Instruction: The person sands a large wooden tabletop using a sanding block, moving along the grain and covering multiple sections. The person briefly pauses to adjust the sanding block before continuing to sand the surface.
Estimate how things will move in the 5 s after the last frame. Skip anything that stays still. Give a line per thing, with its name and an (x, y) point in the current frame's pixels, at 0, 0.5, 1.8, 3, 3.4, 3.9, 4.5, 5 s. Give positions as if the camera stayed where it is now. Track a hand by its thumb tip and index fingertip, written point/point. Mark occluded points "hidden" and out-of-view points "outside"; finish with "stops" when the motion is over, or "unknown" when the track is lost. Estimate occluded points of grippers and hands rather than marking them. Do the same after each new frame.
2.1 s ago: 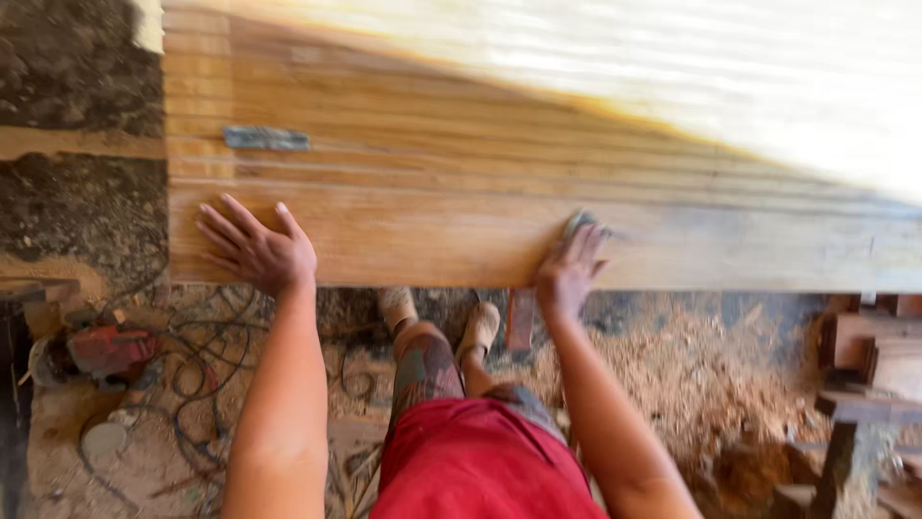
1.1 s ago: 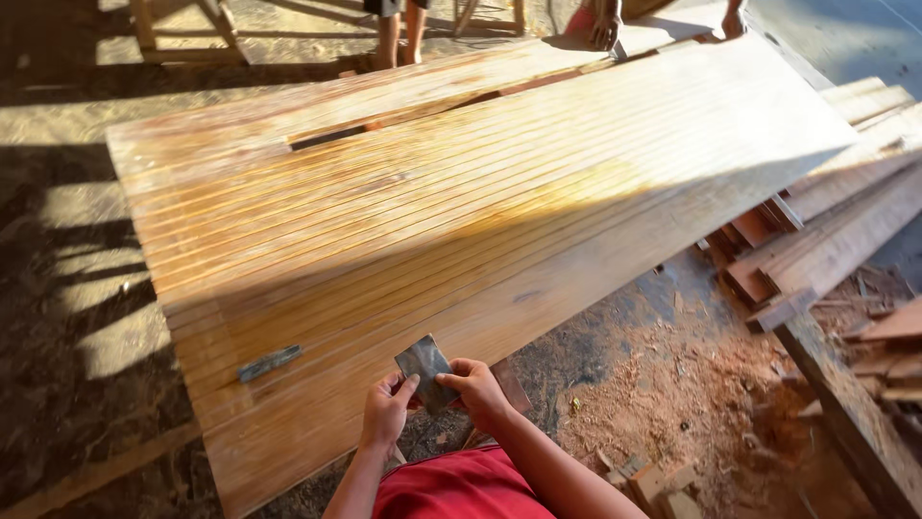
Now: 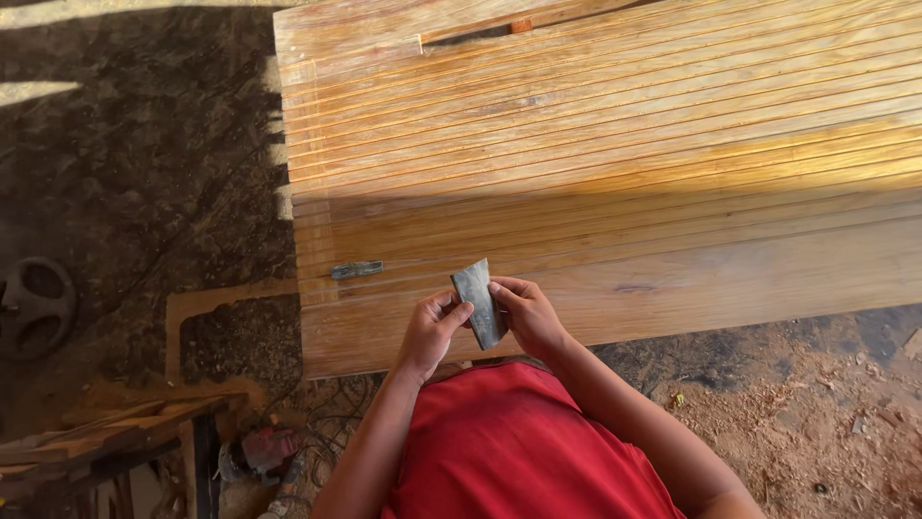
folded gray sandpaper: (480, 303) (454, 310) (410, 316) hidden hidden (474, 321) stops
folded gray sandpaper: (356, 270) (356, 270) (356, 270) (441, 307) (439, 317) (450, 298) (444, 308) (448, 314)
left hand: (474, 298)/(484, 298) (458, 309)/(468, 298) (433, 312)/(434, 314) (446, 288)/(444, 289) (445, 297)/(448, 299) (448, 285)/(454, 283) (446, 295)/(455, 303) (450, 296)/(454, 304)
right hand: (495, 282)/(478, 285) (475, 295)/(473, 290) (435, 329)/(430, 342) (444, 310)/(440, 320) (451, 292)/(451, 298) (460, 300)/(451, 313) (443, 313)/(443, 325) (451, 324)/(443, 340)

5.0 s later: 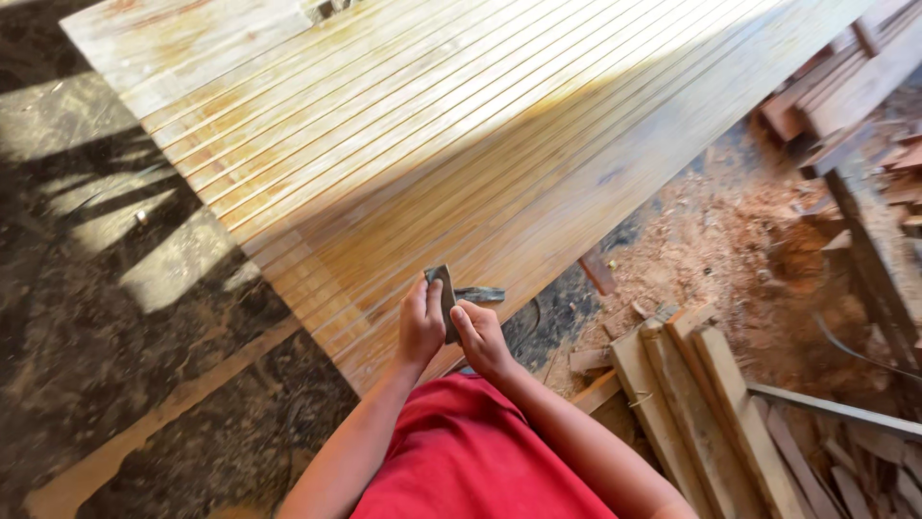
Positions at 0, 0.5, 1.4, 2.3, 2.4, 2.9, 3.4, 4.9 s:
folded gray sandpaper: (442, 298) (454, 324) (455, 288) (439, 280) (443, 285) (417, 272) (419, 289) (419, 264)
left hand: (438, 281)/(442, 287) (456, 286)/(467, 292) (450, 253)/(460, 259) (436, 247)/(447, 245) (439, 252)/(449, 253) (408, 241)/(418, 239) (412, 263)/(421, 266) (414, 272)/(418, 266)
right hand: (455, 305)/(451, 325) (470, 271)/(473, 294) (457, 274)/(462, 294) (439, 286)/(432, 297) (438, 290)/(429, 296) (415, 309)/(418, 319) (408, 324)/(413, 345) (537, 244)/(565, 239)

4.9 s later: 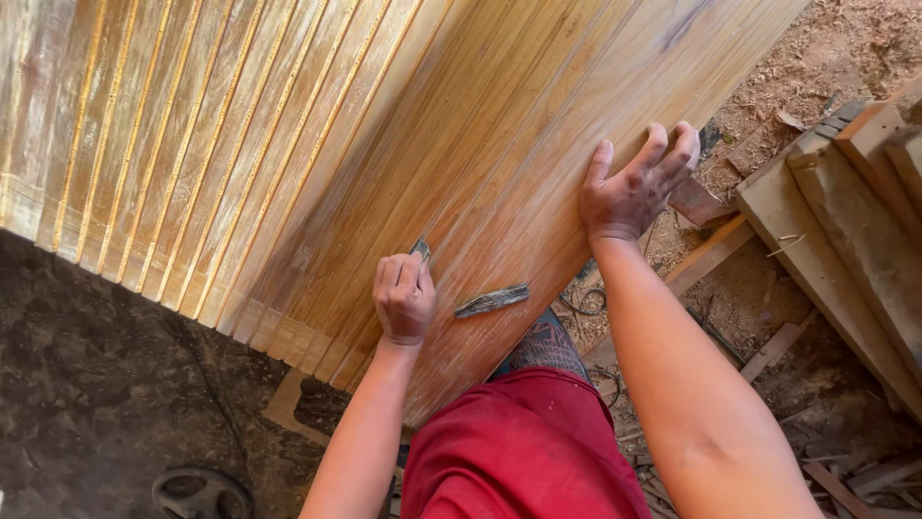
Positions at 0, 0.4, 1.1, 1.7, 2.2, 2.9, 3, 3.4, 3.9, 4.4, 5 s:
folded gray sandpaper: (421, 252) (423, 248) (430, 238) (417, 263) (427, 247) (486, 149) (512, 112) (492, 163) (493, 157) (504, 147) (530, 100)
left hand: (422, 260)/(421, 255) (420, 258)/(417, 248) (429, 250)/(428, 244) (416, 262)/(415, 255) (425, 251)/(425, 244) (484, 151)/(486, 150) (507, 124)/(507, 122) (489, 166)/(493, 159) (491, 159)/(494, 150) (502, 147)/(504, 139) (534, 95)/(532, 95)
right hand: (606, 142)/(656, 122) (602, 142)/(651, 124) (597, 149)/(643, 131) (591, 153)/(638, 136) (590, 156)/(637, 138) (594, 153)/(644, 133) (594, 153)/(645, 134) (667, 73)/(720, 43) (686, 9)/outside (683, 13)/outside (682, 19)/outside

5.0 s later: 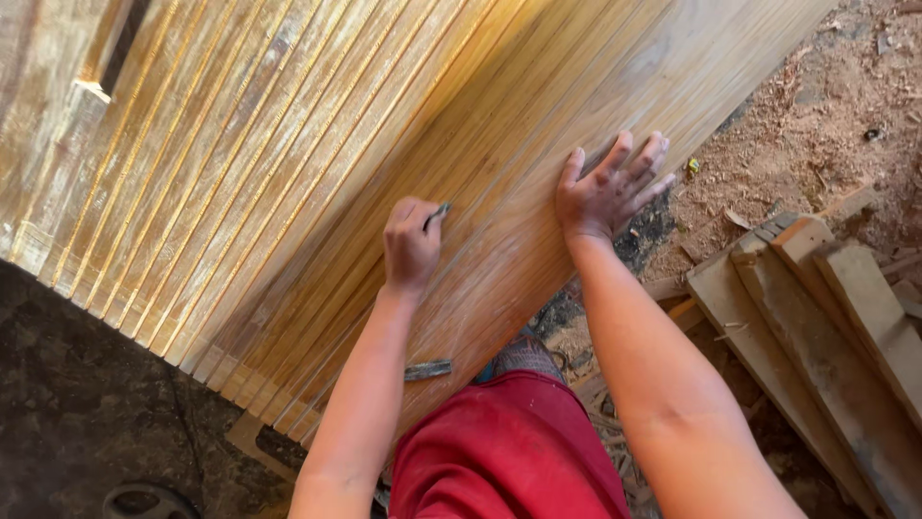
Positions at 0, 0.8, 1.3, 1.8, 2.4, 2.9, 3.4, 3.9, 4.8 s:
folded gray sandpaper: (436, 215) (408, 257) (413, 253) (446, 216) (465, 192) (486, 168) (525, 117) (567, 53) (554, 64)
left hand: (440, 211)/(438, 211) (411, 251)/(410, 252) (415, 251)/(416, 251) (448, 212)/(447, 217) (473, 184)/(472, 186) (493, 160)/(492, 164) (525, 114)/(524, 119) (566, 52)/(566, 54) (550, 67)/(547, 72)

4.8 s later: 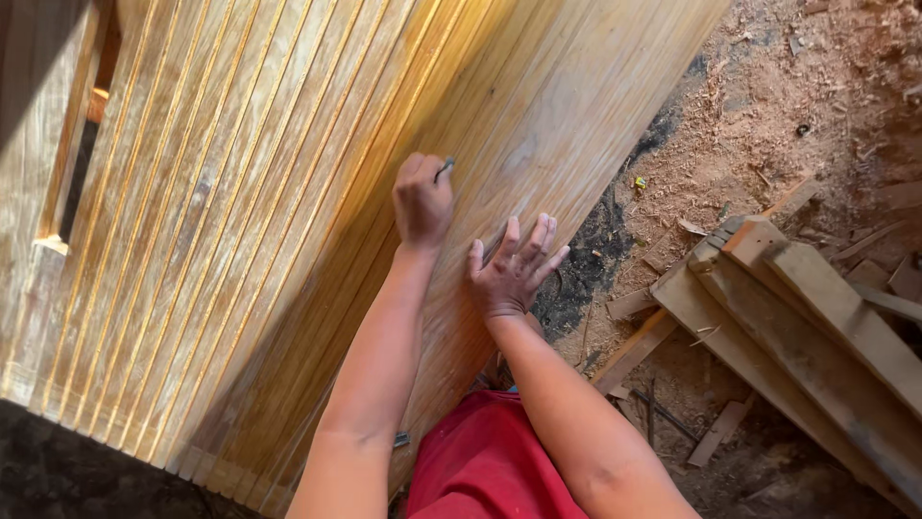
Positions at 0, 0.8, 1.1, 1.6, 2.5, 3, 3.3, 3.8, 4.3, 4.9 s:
folded gray sandpaper: (445, 169) (427, 224) (491, 126) (479, 154) (566, 10) (580, 1) (539, 62) (535, 51) (534, 62) (430, 277)
left hand: (442, 172)/(440, 176) (429, 224)/(428, 225) (489, 127)/(488, 127) (474, 152)/(474, 155) (565, 17)/(560, 20) (572, 4)/outside (538, 60)/(538, 62) (533, 55)/(530, 59) (525, 64)/(527, 67) (441, 279)/(421, 276)
right hand: (478, 244)/(517, 220) (484, 241)/(525, 216) (484, 246)/(520, 216) (624, 52)/(675, 24) (624, 55)/(674, 26) (626, 57)/(676, 26) (632, 51)/(683, 19) (630, 55)/(682, 22) (626, 59)/(679, 28) (605, 74)/(659, 47)

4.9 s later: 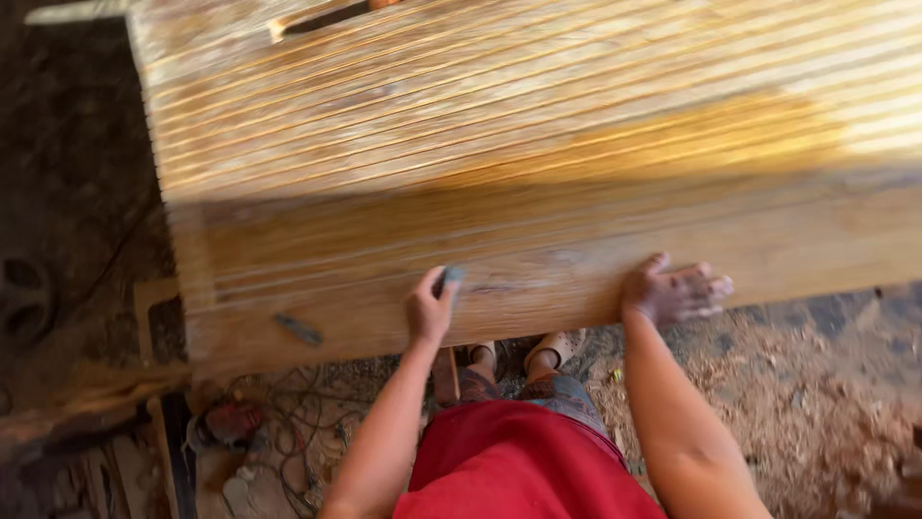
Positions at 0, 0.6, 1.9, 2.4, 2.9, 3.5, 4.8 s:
folded gray sandpaper: (298, 330) (294, 341) (680, 237) (698, 266) (701, 265) (708, 256) (761, 246)
folded gray sandpaper: (449, 278) (454, 340) stops
left hand: (455, 285)/(443, 272) (308, 334)/(294, 341) (660, 241)/(667, 235) (680, 264)/(683, 256) (689, 260)/(681, 263) (695, 257)/(693, 259) (746, 246)/(742, 250)
right hand: (672, 257)/(719, 271) (653, 402)/(683, 407) (805, 279)/(864, 296) (800, 279)/(857, 295) (799, 278)/(857, 294) (795, 278)/(853, 295) (803, 280)/(863, 297)

